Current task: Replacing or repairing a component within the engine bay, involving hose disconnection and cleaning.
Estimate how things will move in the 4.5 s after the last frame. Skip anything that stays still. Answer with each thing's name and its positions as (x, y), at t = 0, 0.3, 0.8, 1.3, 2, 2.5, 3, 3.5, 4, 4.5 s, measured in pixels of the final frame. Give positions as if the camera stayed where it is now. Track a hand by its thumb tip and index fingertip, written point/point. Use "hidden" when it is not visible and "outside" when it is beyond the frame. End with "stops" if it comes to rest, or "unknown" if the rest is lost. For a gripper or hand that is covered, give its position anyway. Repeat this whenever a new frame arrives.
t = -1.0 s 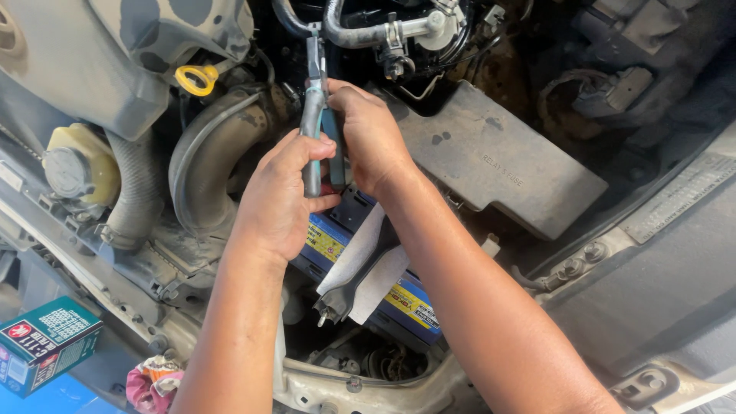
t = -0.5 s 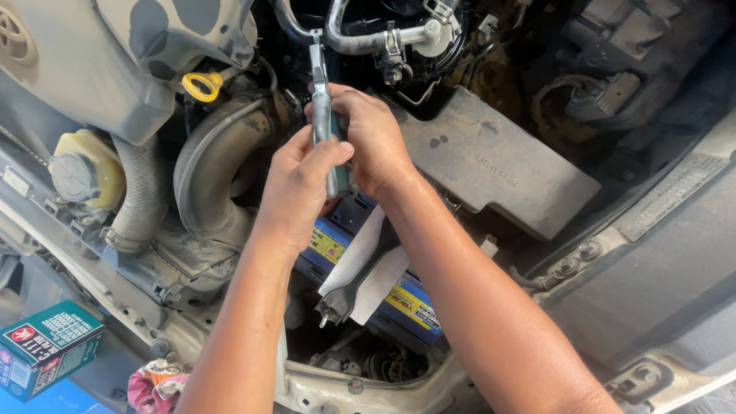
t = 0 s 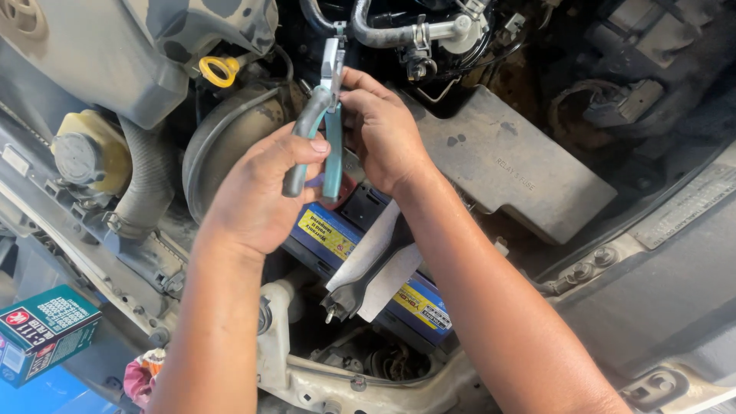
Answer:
pliers with gray and teal handles: (323, 112) (328, 108) (330, 105) (326, 114) (328, 127) (300, 123) (320, 98) (346, 147) (350, 137) (363, 241)
left hand: (320, 143)/(335, 142) (326, 132)/(330, 140) (330, 124)/(333, 134) (336, 139)/(343, 137) (339, 163)/(345, 169) (321, 161)/(329, 171) (339, 139)/(347, 155) (360, 175)/(354, 173) (368, 159)/(374, 162) (363, 269)/(369, 259)
right hand: (345, 94)/(326, 77) (345, 92)/(328, 83) (349, 83)/(329, 82) (342, 82)/(319, 80) (342, 84)/(323, 83) outside outside outside outside (296, 35)/(366, 12)

